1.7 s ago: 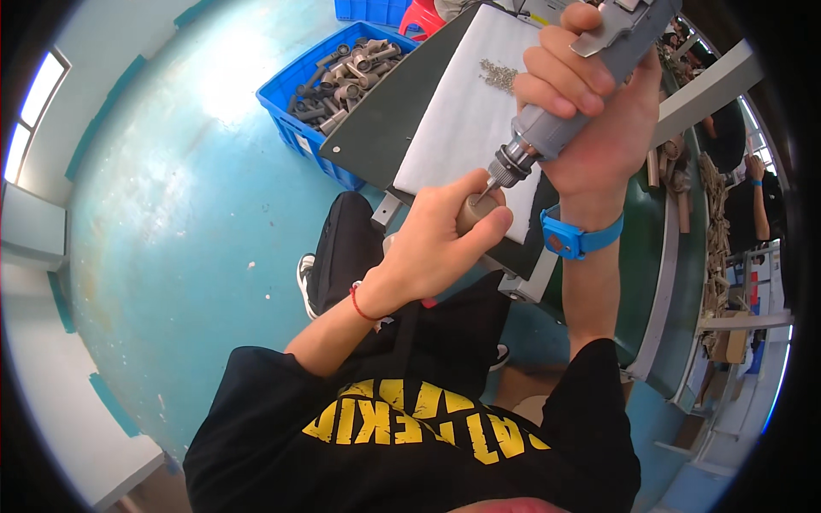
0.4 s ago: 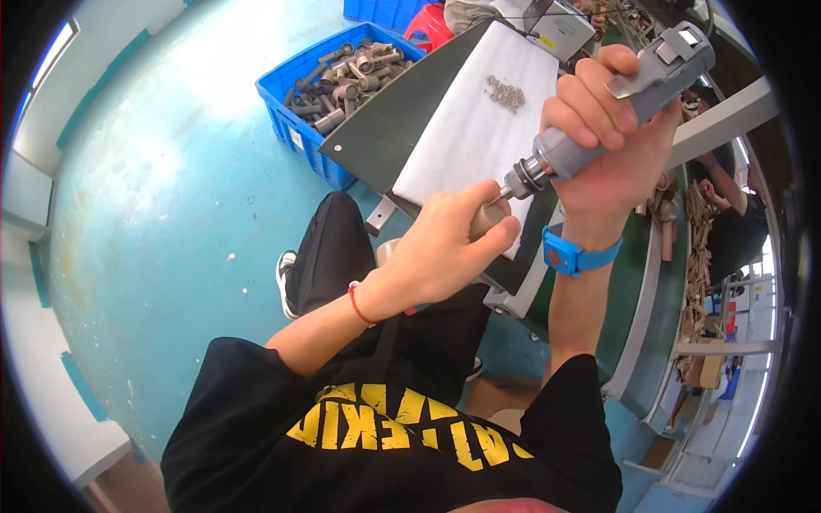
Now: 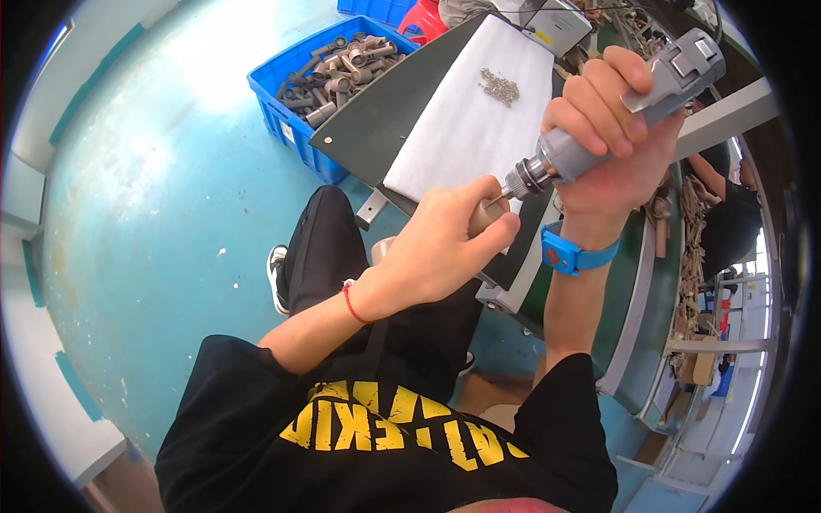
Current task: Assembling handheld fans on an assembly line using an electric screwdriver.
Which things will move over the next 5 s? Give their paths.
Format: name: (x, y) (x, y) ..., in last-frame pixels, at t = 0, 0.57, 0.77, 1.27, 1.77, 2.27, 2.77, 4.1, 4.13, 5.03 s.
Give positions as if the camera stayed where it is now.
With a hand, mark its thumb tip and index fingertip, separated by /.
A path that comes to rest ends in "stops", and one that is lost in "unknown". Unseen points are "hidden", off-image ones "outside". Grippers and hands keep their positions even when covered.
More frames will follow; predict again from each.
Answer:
gray electric screwdriver: (612, 118) (594, 102) (586, 88) (610, 79) (625, 104) (644, 121) (655, 129) (566, 85) (564, 86) (561, 107)
beige handheld fan: (462, 231) (416, 266) (443, 240) (482, 189) (492, 214) (489, 228) (491, 223) (441, 234) (437, 238) (455, 298)
beige fan handle cover: hidden (427, 251) (456, 205) (490, 157) hidden hidden hidden (451, 199) (446, 202) (474, 275)
left hand: (512, 219)/(497, 219) (489, 210)/(489, 211) (484, 143)/(497, 159) (509, 112)/(506, 129) (541, 230)/(517, 227) (535, 230)/(516, 226) (533, 216)/(514, 212) (484, 143)/(491, 150) (480, 144)/(489, 151) (489, 190)/(510, 197)
right hand: (680, 81)/(648, 92) (642, 84)/(607, 71) (631, 80)/(570, 60) (653, 79)/(586, 47) (664, 59)/(655, 48) (699, 76)/(682, 75) (727, 99)/(695, 111) (610, 72)/(544, 59) (607, 71)/(542, 59) (473, 308)/(496, 242)

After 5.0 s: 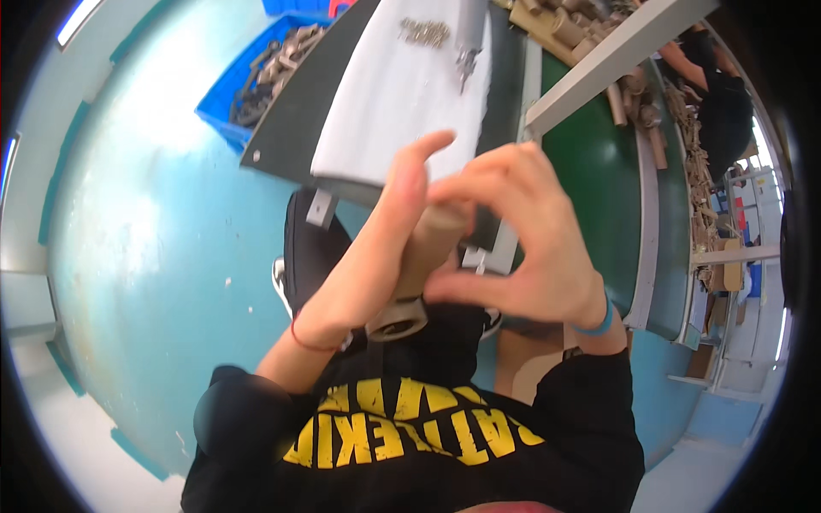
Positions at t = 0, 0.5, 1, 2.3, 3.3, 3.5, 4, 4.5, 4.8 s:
beige handheld fan: (410, 282) (448, 257) (455, 285) (428, 318) (439, 316) (430, 310) (417, 304) stops
beige fan handle cover: (426, 250) (482, 222) (492, 259) (587, 231) (570, 306) (571, 293) (477, 307) (466, 309) (459, 308)
left hand: (402, 150)/(455, 146) (453, 339)/(456, 231) (436, 354)/(458, 258) (347, 239)/(416, 291) (415, 246)/(414, 275) (407, 246)/(398, 271) (404, 242)/(394, 263) (397, 235)/(394, 260) (401, 235)/(395, 259)
right hand: (437, 286)/(439, 205) (510, 183)/(508, 175) (537, 225)/(517, 221) (654, 283)/(563, 211) (598, 284)/(541, 260) (615, 294)/(557, 258) (527, 331)/(523, 273) (472, 344)/(507, 286) (458, 346)/(497, 287)

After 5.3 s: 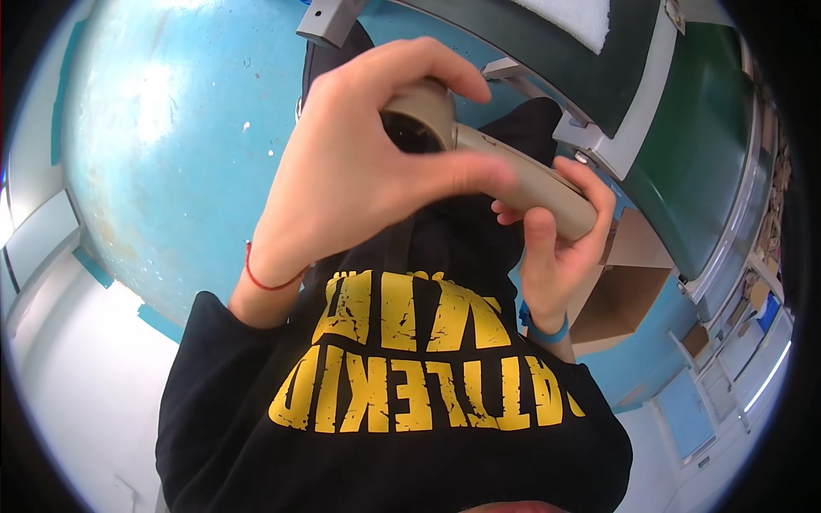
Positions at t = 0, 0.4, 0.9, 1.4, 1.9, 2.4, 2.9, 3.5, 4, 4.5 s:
beige handheld fan: (472, 147) (477, 169) (453, 206) (447, 202) (430, 179) (444, 170) (447, 159) (455, 159) (466, 188) (466, 189)
beige fan handle cover: (532, 190) (534, 194) (510, 224) (505, 209) (474, 227) (481, 225) (481, 211) (480, 219) (484, 247) (481, 247)
left hand: (478, 146)/(467, 109) (435, 188)/(470, 131) (405, 213)/(459, 168) (406, 203)/(460, 172) (456, 217)/(494, 67) (469, 207)/(434, 52) (462, 226)/(420, 39) (484, 228)/(422, 13) (477, 260)/(456, 52) (472, 250)/(464, 57)
right hand: (517, 222)/(559, 161) (584, 230)/(602, 141) (514, 262)/(542, 194) (510, 242)/(533, 189) (471, 250)/(457, 194) (471, 238)/(463, 194) (490, 217)/(461, 188) (510, 206)/(454, 202) (505, 218)/(441, 213) (501, 220)/(443, 227)

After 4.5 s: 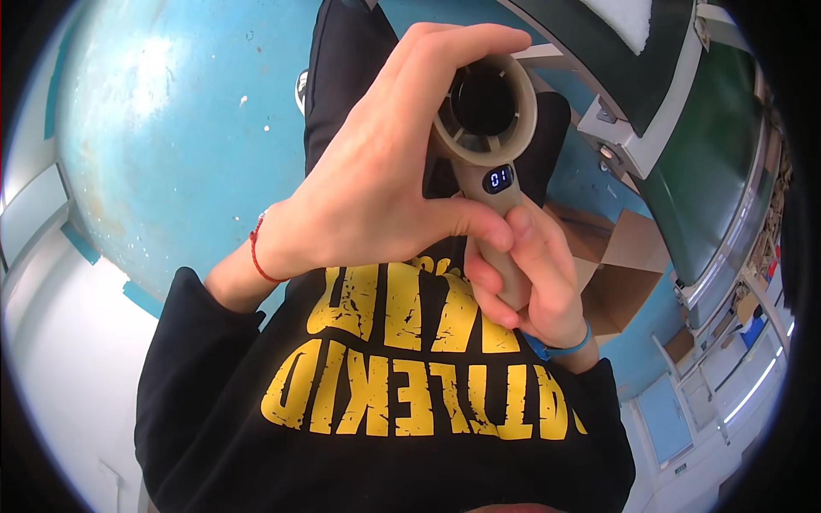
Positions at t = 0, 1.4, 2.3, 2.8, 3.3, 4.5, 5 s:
beige handheld fan: (494, 169) (464, 263) (450, 332) (447, 330) (451, 329) (442, 317) (405, 364)
beige fan handle cover: (505, 231) (519, 267) (493, 333) (489, 332) (496, 330) (489, 296) hidden
left hand: (492, 233)/(512, 33) (434, 166)/(451, 241) (412, 274)/(440, 313) (409, 279)/(421, 298) (432, 289)/(438, 310) (474, 283)/(467, 329) (551, 306)/(527, 333)
right hand: (528, 205)/(462, 208) (642, 195)/(540, 245) (542, 312)/(517, 327) (533, 293)/(514, 321) (556, 292)/(522, 323) (553, 145)/(526, 217) (673, 397)/(616, 363)

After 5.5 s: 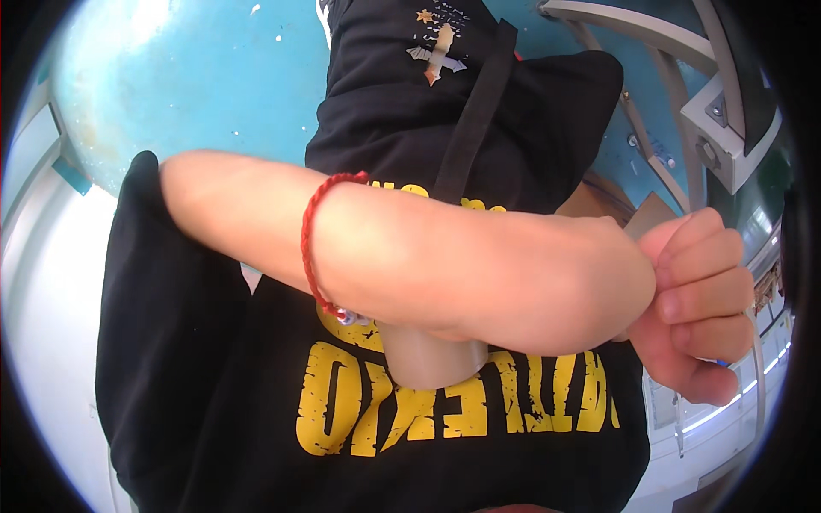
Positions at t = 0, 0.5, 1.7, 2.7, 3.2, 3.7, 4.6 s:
beige handheld fan: (436, 349) (446, 337) (489, 256) (479, 271) (499, 304) (536, 246) outside
left hand: (502, 354)/(614, 302) (624, 290)/(599, 292) (571, 114)/(568, 177) (579, 133)/(572, 194) (628, 138)/(586, 219) (601, 75)/(585, 160) unknown
right hand: (711, 401)/(673, 338) (714, 401)/(682, 329) (553, 159)/(559, 115) (554, 165)/(560, 144) (569, 185)/(610, 152) (628, 250)/(676, 219) unknown

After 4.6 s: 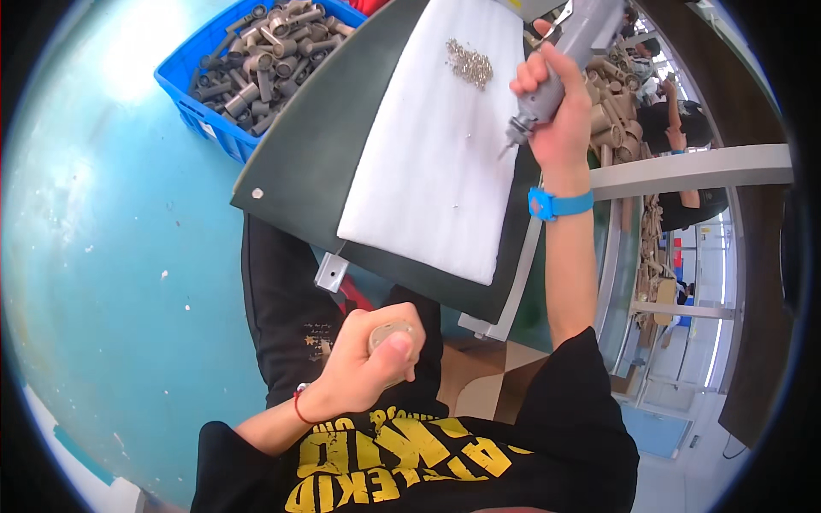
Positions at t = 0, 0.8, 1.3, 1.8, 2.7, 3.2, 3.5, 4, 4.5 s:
gray electric screwdriver: (558, 71) (639, 163) (665, 228) (663, 234) (674, 298) (700, 278) (705, 283) (646, 270) (567, 129)
beige handheld fan: (389, 344) (418, 354) (440, 378) (454, 369) (454, 339) (458, 341) (458, 342) (445, 338) (434, 315)
beige fan handle cover: hidden hidden (443, 345) (464, 343) hidden hidden hidden hidden hidden
small silver screw: hidden (502, 225) (508, 281) (515, 309) (523, 343) (543, 324) hidden hidden hidden
left hand: (414, 335)/(409, 358) (451, 279)/(470, 267) (460, 276)/(510, 257) (496, 282)/(519, 257) (519, 342)/(499, 324) (516, 352)/(508, 329) (523, 354)/(511, 334) (510, 334)/(492, 327) (479, 312)/(462, 317)
right hand: (542, 51)/(535, 34) (691, 139)/(684, 95) (712, 238)/(723, 180) (709, 244)/(722, 182) (686, 374)/(718, 349) (708, 294)/(730, 295) (688, 296)/(706, 321) (696, 305)/(713, 277) (570, 110)/(554, 77)

